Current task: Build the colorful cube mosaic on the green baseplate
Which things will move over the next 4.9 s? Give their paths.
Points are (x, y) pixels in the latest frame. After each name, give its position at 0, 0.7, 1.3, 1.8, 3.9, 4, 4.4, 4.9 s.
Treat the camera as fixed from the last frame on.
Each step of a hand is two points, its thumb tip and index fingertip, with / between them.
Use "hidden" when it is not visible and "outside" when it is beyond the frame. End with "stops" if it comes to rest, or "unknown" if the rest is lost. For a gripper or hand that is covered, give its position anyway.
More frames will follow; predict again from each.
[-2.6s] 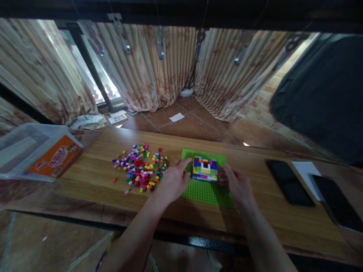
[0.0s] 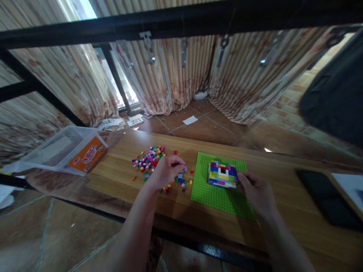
pale lavender brick: (185, 168) (209, 170) (212, 170) (212, 170) hidden hidden hidden hidden
left hand: (184, 167)/(186, 169) (209, 171)/(212, 173) (214, 170)/(213, 174) (213, 170)/(212, 172) (177, 179)/(184, 178) (178, 179)/(184, 178) (186, 179)/(185, 179) (191, 173)/(190, 175)

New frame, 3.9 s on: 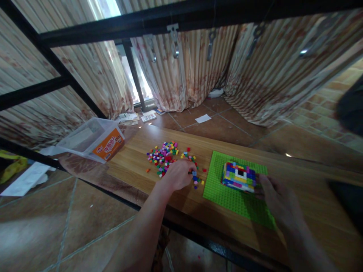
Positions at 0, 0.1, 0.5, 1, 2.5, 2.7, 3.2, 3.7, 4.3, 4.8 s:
light blue brick: (194, 173) (195, 173) (198, 174) hidden (240, 181) (239, 181) hidden hidden hidden hidden
left hand: (189, 175)/(196, 174) (190, 175)/(196, 175) (198, 176)/(196, 176) (204, 170)/(203, 173) (232, 184)/(233, 162) (232, 185)/(230, 161) (235, 183)/(230, 163) (235, 183)/(230, 163) (238, 186)/(234, 166) (201, 173)/(210, 169)
right hand: (259, 176)/(253, 177) (258, 175)/(251, 178) (256, 174)/(250, 177) (259, 173)/(251, 176) (250, 177)/(261, 167) (246, 177)/(259, 167) (240, 176)/(252, 167) (243, 176)/(249, 167) (270, 173)/(258, 174) unknown

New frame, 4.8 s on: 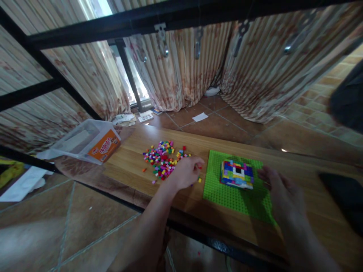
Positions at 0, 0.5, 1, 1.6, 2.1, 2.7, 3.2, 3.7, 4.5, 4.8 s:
green brick: hidden hidden (208, 174) (204, 177) (199, 180) hidden hidden hidden hidden hidden
dark blue brick: hidden hidden hidden (198, 174) (198, 174) (197, 174) (226, 177) (235, 178) (232, 177) hidden
left hand: (197, 170)/(205, 166) (189, 177)/(194, 177) (203, 176)/(205, 178) (191, 174)/(192, 177) (179, 175)/(184, 176) (194, 173)/(198, 177) (225, 180)/(229, 178) (235, 181)/(236, 176) (229, 180)/(234, 172) (230, 181)/(233, 168)

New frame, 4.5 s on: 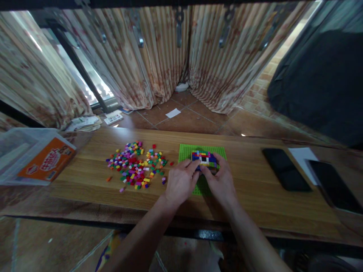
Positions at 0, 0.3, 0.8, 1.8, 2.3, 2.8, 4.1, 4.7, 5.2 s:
red brick: hidden hidden hidden hidden hidden hidden (154, 146) (169, 155) (185, 164)
left hand: (197, 172)/(200, 163) (198, 172)/(199, 159) (197, 172)/(197, 153) (197, 172)/(197, 155) (147, 161)/(154, 160) (147, 165)/(152, 160) (155, 147)/(155, 143) (167, 155)/(172, 153) (185, 167)/(189, 159)
right hand: (203, 164)/(212, 154) (204, 163)/(211, 154) (201, 163)/(214, 153) (202, 164)/(212, 155) (202, 163)/(212, 155) (206, 162)/(210, 154) (209, 161)/(213, 155) (212, 159)/(214, 155) (214, 158)/(215, 155)

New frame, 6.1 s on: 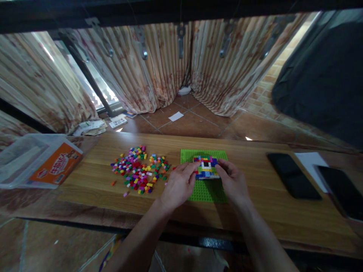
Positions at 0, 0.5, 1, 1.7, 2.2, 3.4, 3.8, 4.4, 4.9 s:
left hand: (194, 173)/(202, 165) (163, 171)/(170, 164) (157, 171)/(162, 163) (142, 148)/(141, 142) (142, 159)/(146, 159) (116, 188)/(117, 186) (115, 176)/(120, 173) (124, 177)/(128, 170) (122, 173)/(127, 172)

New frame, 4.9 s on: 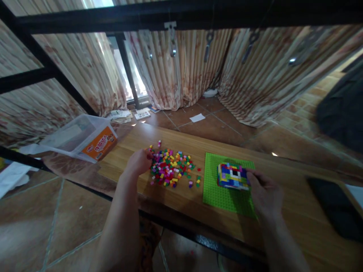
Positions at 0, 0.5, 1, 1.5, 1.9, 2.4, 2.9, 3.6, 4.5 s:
magenta brick: hidden hidden hidden hidden hidden (191, 166) (213, 177) (206, 170) (218, 187)
light purple brick: hidden hidden hidden hidden hidden (196, 163) (220, 177) (260, 178) hidden
left hand: (149, 162)/(153, 162) (148, 163)/(153, 161) (151, 163)/(156, 160) (155, 161)/(157, 158) (155, 159)/(156, 158) (193, 168)/(191, 169) (216, 178)/(220, 178) (209, 173)/(209, 177) (222, 192)/(231, 184)
right hand: (247, 173)/(245, 171) (249, 174)/(246, 171) (248, 175)/(247, 172) (248, 175)/(246, 172) (247, 174)/(245, 172) (240, 175)/(237, 169) (222, 180)/(219, 176) (261, 178)/(258, 176) (240, 184)/(238, 181)

